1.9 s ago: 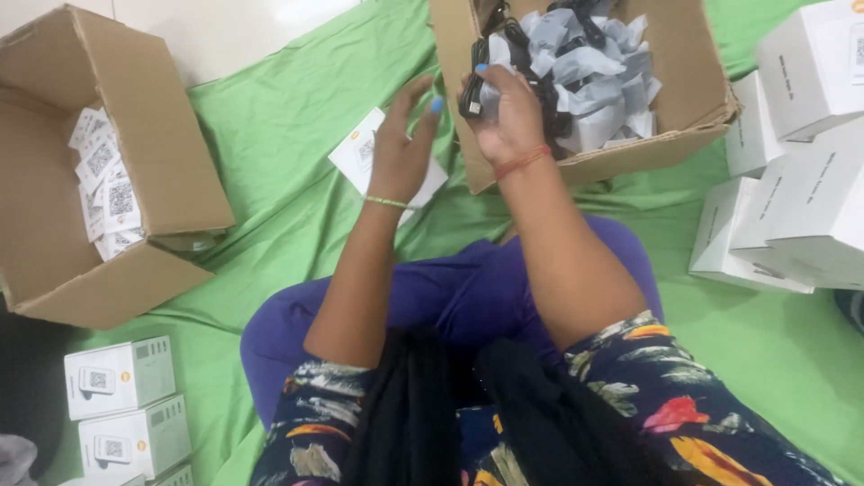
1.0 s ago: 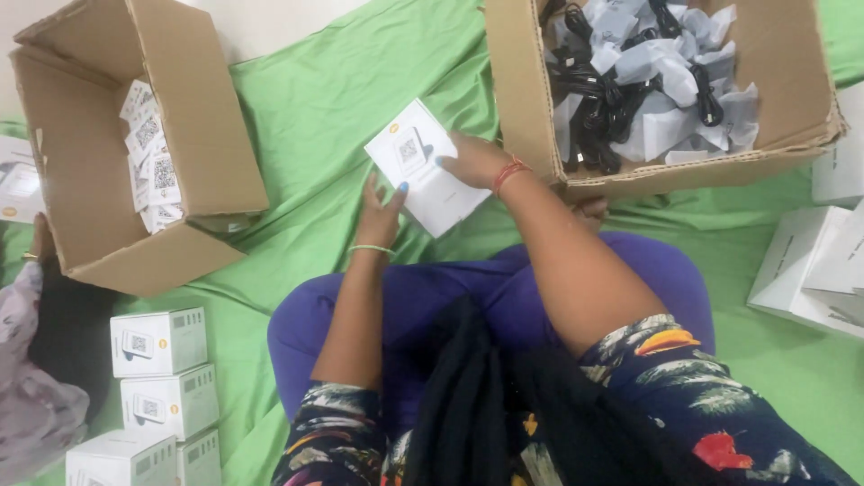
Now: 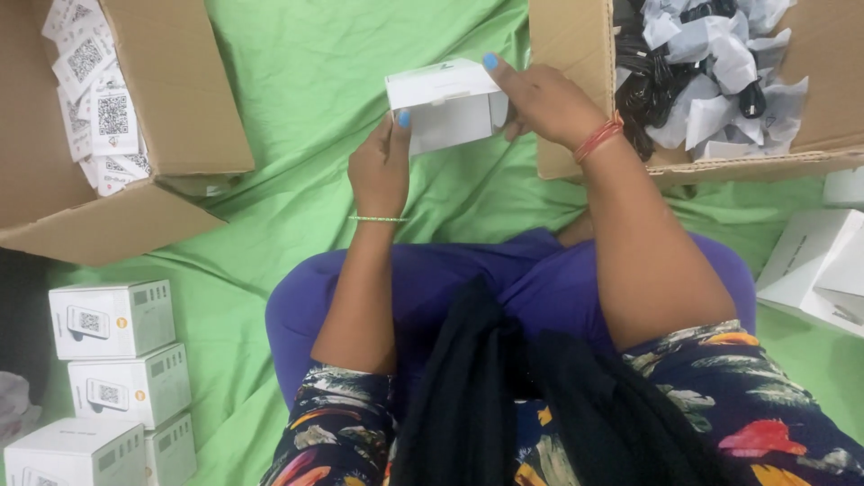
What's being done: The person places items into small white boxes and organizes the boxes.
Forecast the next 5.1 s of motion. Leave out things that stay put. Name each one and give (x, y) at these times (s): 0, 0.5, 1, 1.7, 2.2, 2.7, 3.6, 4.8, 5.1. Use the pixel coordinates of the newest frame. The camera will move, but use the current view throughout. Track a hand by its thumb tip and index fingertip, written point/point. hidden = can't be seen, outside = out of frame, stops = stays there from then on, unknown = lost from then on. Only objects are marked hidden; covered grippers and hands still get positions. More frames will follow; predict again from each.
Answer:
small white product box: (447, 105) (446, 104) (453, 113) (459, 113) (456, 116) (455, 128) (456, 138) outside outside
left hand: (398, 115)/(401, 117) (402, 122)/(399, 115) (409, 132)/(407, 130) (410, 133)/(407, 129) (410, 135)/(408, 133) (411, 148)/(396, 86) (405, 130)/(399, 119) outside outside
right hand: (491, 61)/(506, 119) (487, 83)/(504, 121) (498, 103)/(522, 112) (510, 107)/(534, 115) (514, 111)/(537, 114) (491, 140)/(500, 62) (474, 95)/(479, 89) outside outside

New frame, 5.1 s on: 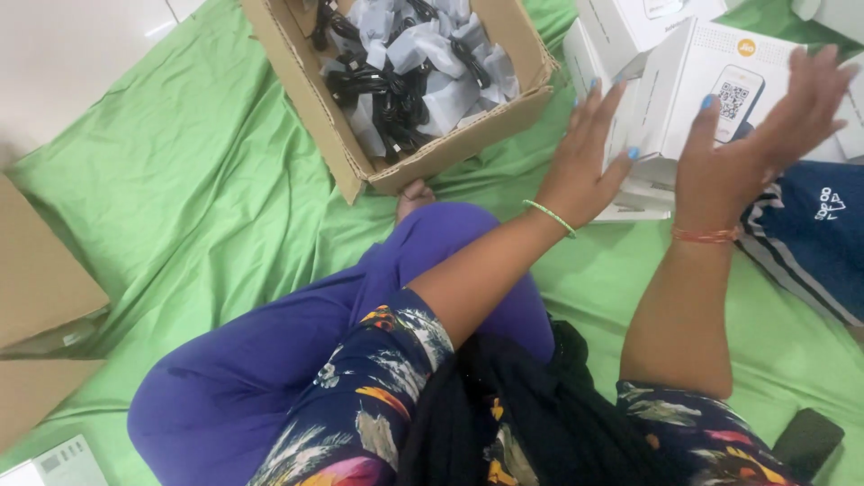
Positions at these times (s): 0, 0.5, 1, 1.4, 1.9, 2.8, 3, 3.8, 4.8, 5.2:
small white product box: (709, 101) (485, 164) (485, 164) (485, 164) (485, 164) (485, 164) (485, 164) hidden hidden hidden
small white product box: outside outside outside outside (48, 480) (127, 267) (210, 242) (210, 247) (216, 244) (205, 239)
left hand: (629, 154)/(621, 80) (259, 182)/(207, 145) (41, 450)/outside outside (48, 484)/outside (158, 271)/(167, 282) (202, 252)/(214, 249) (200, 254)/(224, 246) (172, 263)/(208, 242) (212, 267)/(203, 227)
right hand: (714, 125)/(787, 67) (255, 189)/(219, 153) (46, 448)/(2, 433) (128, 461)/(87, 448) (88, 473)/(102, 430) (190, 272)/(180, 198) (266, 254)/(243, 193) (255, 257)/(217, 222) (243, 226)/(234, 214) (245, 213)/(241, 204)

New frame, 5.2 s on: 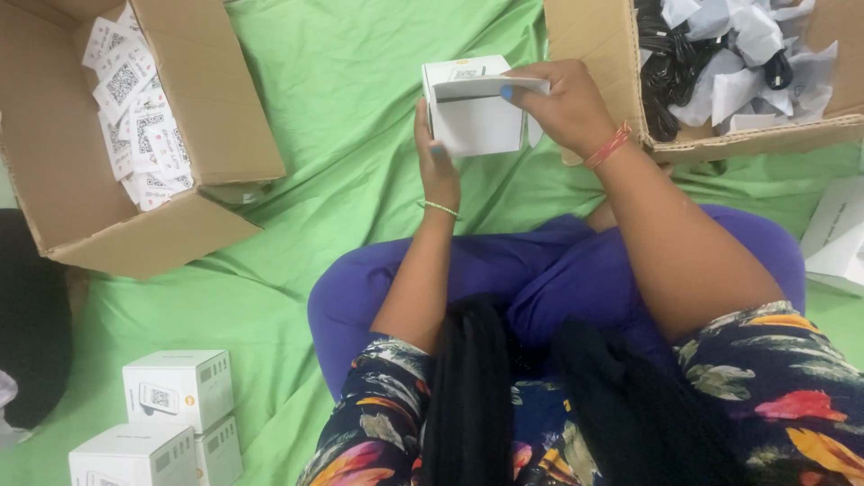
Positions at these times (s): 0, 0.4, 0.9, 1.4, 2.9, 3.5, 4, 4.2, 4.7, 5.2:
left hand: (436, 144)/(423, 97) (438, 117)/(428, 115) (459, 145)/(416, 108) (429, 106)/(419, 81) (452, 125)/(436, 85) (459, 130)/(436, 88) (458, 134)/(438, 87) (458, 134)/(438, 89) (452, 134)/(434, 88) (441, 132)/(435, 92)
right hand: (506, 95)/(501, 82) (500, 106)/(494, 90) (509, 90)/(495, 77) (510, 111)/(525, 67) (494, 174)/(465, 150) (451, 131)/(447, 104) (444, 129)/(440, 101) (443, 134)/(439, 104) (448, 136)/(446, 106) (496, 192)/(483, 148)

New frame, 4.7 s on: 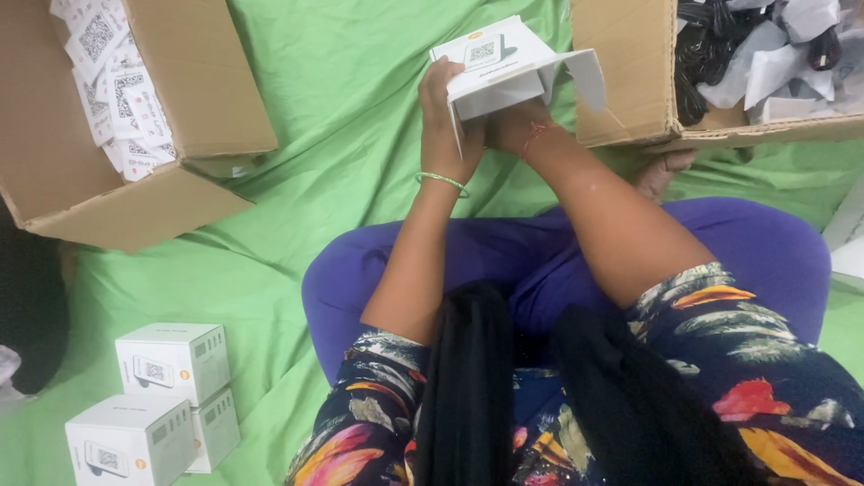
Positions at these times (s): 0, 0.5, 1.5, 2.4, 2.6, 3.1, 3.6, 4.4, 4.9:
small white product box: (494, 70) (496, 90) (519, 97) (519, 107) (495, 113) (493, 108) (492, 74) (486, 68) (487, 61)
wrapped charger with black cable: hidden (517, 152) (735, 0) hidden hidden hidden hidden hidden hidden
left hand: (472, 116)/(457, 64) (460, 114)/(457, 69) (460, 137)/(499, 88) (498, 159)/(478, 97) (484, 181)/(472, 119) (475, 150)/(434, 100) (444, 94)/(422, 66) (428, 80)/(419, 62) (427, 76)/(419, 56)
right hand: (466, 118)/(465, 84) (521, 183)/(508, 134) (719, 12)/outside (567, 107)/(566, 81) (552, 137)/(544, 122) (537, 146)/(537, 83) (546, 30)/(540, 73) (550, 11)/(544, 39) (539, 42)/(541, 27)

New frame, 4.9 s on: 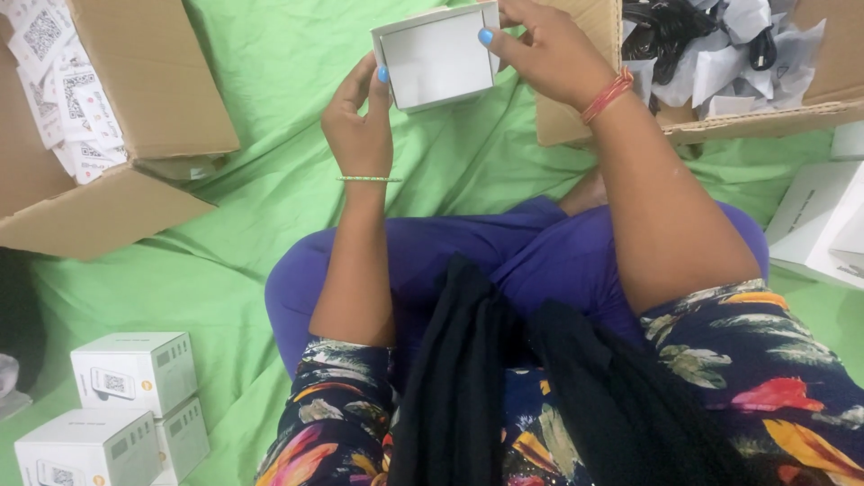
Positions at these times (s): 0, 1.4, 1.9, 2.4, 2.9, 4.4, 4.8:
small white product box: (437, 58) (437, 66) (440, 107) outside outside hidden hidden
small white product box: hidden hidden hidden hidden hidden (9, 403) (69, 424)
left hand: (380, 72)/(373, 54) (404, 90)/(371, 75) (394, 103)/(375, 97) (527, 44)/outside outside (150, 325)/(96, 315) (126, 412)/(48, 451)
right hand: (485, 39)/(488, 25) (474, 73)/(496, 42) (467, 77)/(470, 62) outside outside (182, 309)/(145, 287) (131, 397)/(116, 361)

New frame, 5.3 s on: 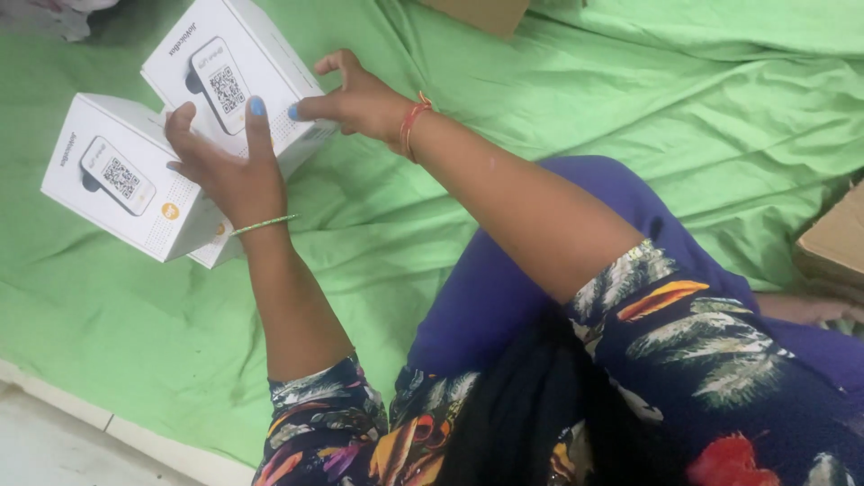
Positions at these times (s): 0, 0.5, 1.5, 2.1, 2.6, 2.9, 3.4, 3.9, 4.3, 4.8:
small white product box: (236, 84) outside outside outside outside outside outside outside outside outside
left hand: (263, 109)/(186, 105) (734, 40)/outside outside (813, 148)/outside (842, 154)/outside (849, 179)/outside outside outside outside outside
right hand: (298, 113)/(322, 67) (855, 103)/outside outside outside outside outside outside outside outside outside

